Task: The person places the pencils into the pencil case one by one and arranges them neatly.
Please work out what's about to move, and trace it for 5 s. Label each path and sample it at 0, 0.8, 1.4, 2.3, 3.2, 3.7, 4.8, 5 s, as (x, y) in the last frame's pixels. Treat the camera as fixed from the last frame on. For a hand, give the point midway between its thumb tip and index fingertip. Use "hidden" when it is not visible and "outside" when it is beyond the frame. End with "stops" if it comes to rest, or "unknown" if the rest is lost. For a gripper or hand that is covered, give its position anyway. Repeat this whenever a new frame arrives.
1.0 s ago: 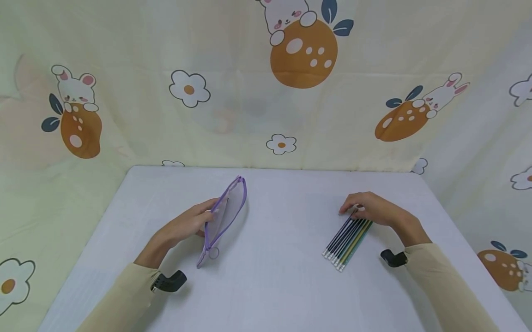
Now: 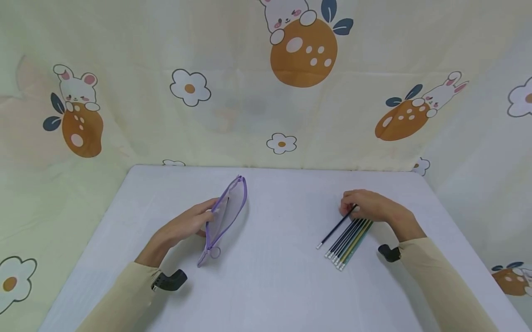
dark blue pencil: (338, 226) (322, 214) (299, 204) (272, 200) (248, 201) (236, 208) (224, 215) hidden
right hand: (354, 215) (339, 204) (317, 192) (293, 185) (271, 184) (259, 189) (258, 192) (263, 192)

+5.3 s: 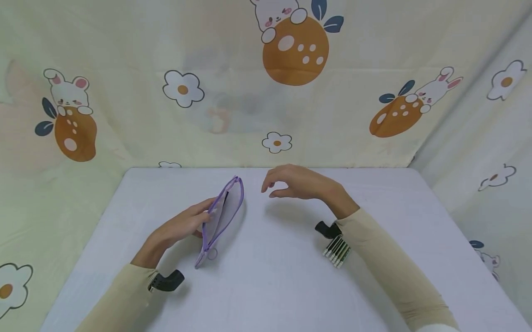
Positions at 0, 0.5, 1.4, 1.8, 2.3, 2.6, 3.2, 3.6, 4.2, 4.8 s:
dark blue pencil: (338, 232) (338, 232) (338, 232) (338, 232) (338, 230) (334, 225) (334, 226) (332, 228) (323, 214) (306, 207)
right hand: (276, 195) (310, 201) (349, 212) (356, 213) (358, 213) (356, 214) (355, 214) (355, 216) (343, 207) (326, 198)

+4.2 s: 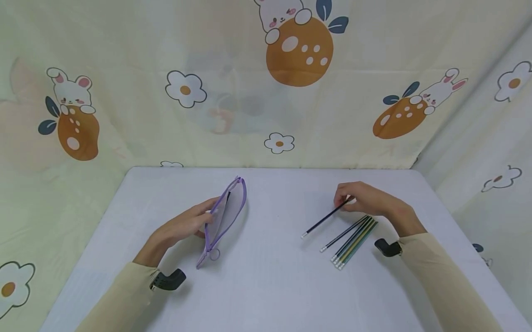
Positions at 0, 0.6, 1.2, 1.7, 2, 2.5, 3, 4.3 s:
dark blue pencil: (327, 217) (309, 208) (292, 203) (271, 200) (260, 200) (247, 201) (236, 208) (228, 216)
right hand: (345, 208) (328, 200) (312, 193) (293, 188) (284, 185) (273, 185) (260, 189) (246, 196)

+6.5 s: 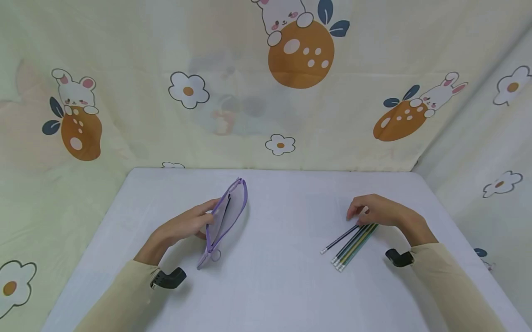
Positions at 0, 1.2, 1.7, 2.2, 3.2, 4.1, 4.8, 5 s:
dark blue pencil: (343, 236) (341, 231) (337, 227) (331, 219) (300, 200) (272, 201) (245, 204) (241, 205)
right hand: (359, 219) (360, 222) (361, 221) (353, 212) (325, 195) (296, 187) (270, 187) (265, 188)

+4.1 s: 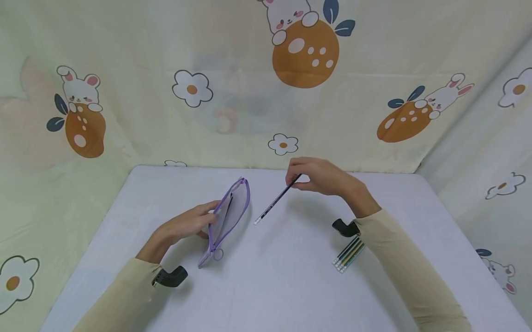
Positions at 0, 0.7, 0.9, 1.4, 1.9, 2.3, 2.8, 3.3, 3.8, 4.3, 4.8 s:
dark blue pencil: (278, 199) (248, 203) (244, 205) (236, 212) (230, 216) hidden hidden hidden hidden hidden hidden
right hand: (299, 187) (272, 187) (267, 188) (258, 193) (251, 199) (255, 197) (280, 202) (312, 209) (341, 218) (360, 223) (366, 225)

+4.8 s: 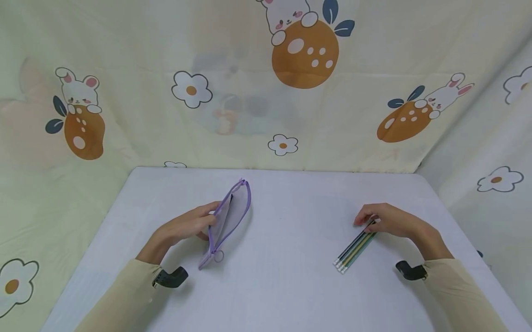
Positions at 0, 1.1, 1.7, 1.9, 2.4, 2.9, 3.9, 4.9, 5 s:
black pencil: (352, 242) (349, 239) (336, 222) (330, 220) (308, 211) (289, 206) (254, 203) (234, 218) (233, 219)
right hand: (367, 226) (367, 228) (354, 214) (347, 210) (326, 201) (310, 194) (279, 187) (256, 198) (255, 200)

